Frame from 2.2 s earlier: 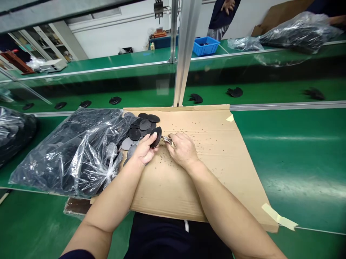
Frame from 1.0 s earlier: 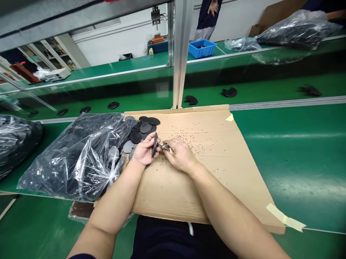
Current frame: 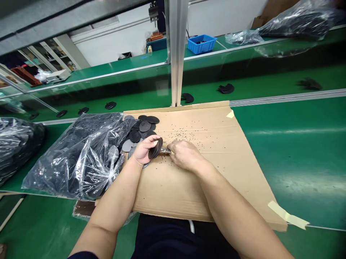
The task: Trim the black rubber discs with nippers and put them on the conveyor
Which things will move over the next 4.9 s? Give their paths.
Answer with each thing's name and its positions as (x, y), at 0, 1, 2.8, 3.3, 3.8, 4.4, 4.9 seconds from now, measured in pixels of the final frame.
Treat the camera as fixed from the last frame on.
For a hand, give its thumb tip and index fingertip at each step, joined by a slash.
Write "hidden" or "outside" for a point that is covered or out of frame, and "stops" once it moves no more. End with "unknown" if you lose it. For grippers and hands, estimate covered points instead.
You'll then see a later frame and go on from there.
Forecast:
nippers with cream handles: (167, 152) (179, 139) (191, 134) (187, 136) (186, 135) (186, 137) (183, 138)
stack of black rubber discs: (156, 148) (163, 138) (125, 105) stops
stack of black rubber discs: (187, 97) (187, 97) (187, 97) (176, 95) (169, 93) (161, 90) (158, 92)
left hand: (159, 143)/(159, 138) (158, 147)/(165, 147) (161, 95)/(155, 94) unknown
right hand: (172, 152)/(171, 154) (168, 141)/(168, 134) (184, 130)/(184, 129) (178, 133)/(182, 128) (175, 135)/(180, 128) (175, 136)/(179, 129) (174, 136)/(176, 133)

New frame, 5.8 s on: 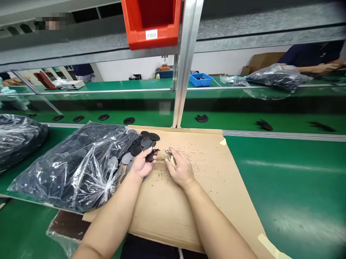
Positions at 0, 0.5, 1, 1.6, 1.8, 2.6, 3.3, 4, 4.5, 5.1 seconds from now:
nippers with cream handles: (171, 157) (168, 158) (171, 157) (164, 161) (163, 161) (170, 159) (160, 147) (173, 154) stops
stack of black rubber discs: (151, 154) (151, 155) (150, 149) (151, 154) (153, 153) (151, 149) (138, 145) (157, 152) (156, 151) (158, 154)
left hand: (153, 148)/(154, 148) (154, 149)/(155, 150) (153, 147)/(152, 147) (153, 149)/(155, 146) (156, 150)/(157, 147) (151, 146)/(151, 144) (140, 142)/(139, 142) (161, 155)/(158, 149) (160, 152)/(158, 147) (162, 155)/(161, 149)
right hand: (168, 159)/(169, 148) (166, 160)/(165, 151) (169, 160)/(166, 151) (163, 166)/(161, 156) (163, 166)/(161, 156) (167, 163)/(163, 155) (154, 151)/(157, 145) (165, 154)/(168, 150) (162, 153)/(166, 154) (163, 152)/(163, 153)

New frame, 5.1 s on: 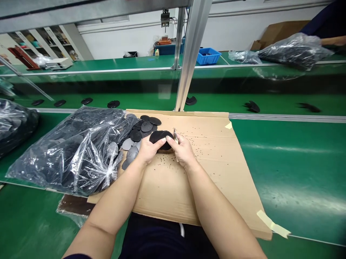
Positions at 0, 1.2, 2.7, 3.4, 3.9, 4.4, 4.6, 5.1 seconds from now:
nippers with cream handles: (176, 138) (171, 143) (181, 139) (185, 138) (187, 138) (177, 138) (179, 135) (163, 146)
stack of black rubber discs: (161, 139) (160, 139) (163, 143) (147, 106) (137, 104) stops
stack of black rubber discs: (190, 101) (190, 101) (190, 101) hidden hidden (168, 97) (156, 115) (143, 137)
left hand: (166, 139)/(164, 133) (160, 134)/(163, 135) (166, 145)/(162, 148) (148, 107)/(147, 103) unknown
right hand: (167, 137)/(167, 137) (164, 142)/(161, 139) (173, 137)/(173, 132) (181, 133)/(181, 130) (179, 135)/(185, 130) (172, 136)/(175, 126) (171, 137)/(176, 124) (160, 148)/(158, 140)

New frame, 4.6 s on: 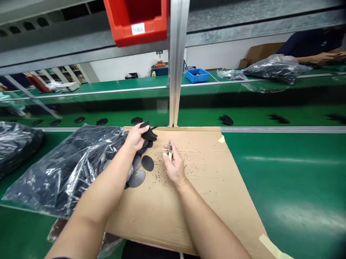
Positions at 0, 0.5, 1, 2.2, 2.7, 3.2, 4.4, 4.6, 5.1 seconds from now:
nippers with cream handles: (170, 151) (156, 163) (155, 162) (153, 163) (151, 165) (151, 167) (151, 166) (151, 165) (147, 162)
stack of black rubber discs: (148, 132) (135, 155) (135, 153) (138, 153) (139, 157) (140, 159) (141, 159) (138, 157) (134, 149)
left hand: (151, 126)/(148, 125) (138, 150)/(139, 145) (139, 150)/(140, 145) (139, 148)/(140, 146) (142, 149)/(144, 149) (143, 150)/(145, 150) (144, 150)/(146, 151) (143, 149)/(144, 150) (135, 146)/(131, 144)
right hand: (163, 153)/(168, 140) (153, 165)/(151, 156) (155, 163)/(152, 155) (153, 166)/(149, 158) (152, 170)/(148, 160) (153, 171)/(149, 164) (155, 171)/(151, 169) (154, 169)/(149, 166) (145, 166)/(148, 159)

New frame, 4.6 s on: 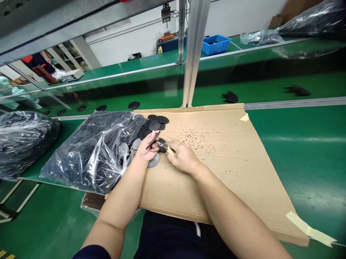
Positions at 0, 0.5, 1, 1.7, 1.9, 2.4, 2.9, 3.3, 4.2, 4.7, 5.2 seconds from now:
nippers with cream handles: (167, 147) (162, 145) (187, 136) (184, 137) (185, 137) (179, 140) (180, 139) (176, 145) (176, 145) (176, 146) (183, 141)
stack of black rubber discs: (153, 140) (152, 131) (160, 134) (164, 138) (166, 136) (165, 140) (165, 139) (165, 140) (164, 141) (164, 139) (162, 141)
left hand: (157, 131)/(159, 132) (149, 129)/(145, 127) (161, 134)/(160, 131) (167, 140)/(163, 133) (169, 141)/(166, 133) (168, 143)/(167, 135) (167, 139)/(166, 135) (165, 137)/(168, 138) (167, 140)/(172, 142) (163, 135)/(170, 136) (165, 144)/(159, 144)
right hand: (170, 151)/(165, 149) (160, 148)/(162, 142) (176, 135)/(176, 132) (174, 140)/(177, 139) (173, 138)/(178, 139) (170, 139)/(171, 139) (169, 141)/(169, 138) (168, 144)/(166, 140) (169, 144)/(166, 141) (168, 144)/(166, 139) (176, 137)/(173, 135)

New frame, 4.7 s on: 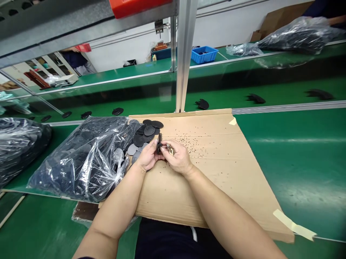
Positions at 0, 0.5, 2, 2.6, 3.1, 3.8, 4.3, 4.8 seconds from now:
nippers with cream handles: (170, 150) (177, 145) (215, 136) (211, 133) (208, 133) (203, 132) (205, 135) (202, 136)
stack of black rubber discs: (159, 143) (157, 146) hidden (140, 108) stops
stack of black rubber discs: (202, 104) (202, 104) (202, 104) (211, 98) (207, 96) (180, 111) (160, 124) (158, 124)
left hand: (157, 140)/(164, 140) (159, 149)/(153, 148) (151, 104)/(151, 98) (191, 106)/(187, 104) unknown
right hand: (162, 149)/(160, 144) (170, 142)/(167, 140) (204, 134)/(212, 127) (204, 132)/(210, 127) (201, 134)/(207, 129) (197, 135)/(203, 130) (197, 137)/(199, 130) (194, 136)/(198, 129)

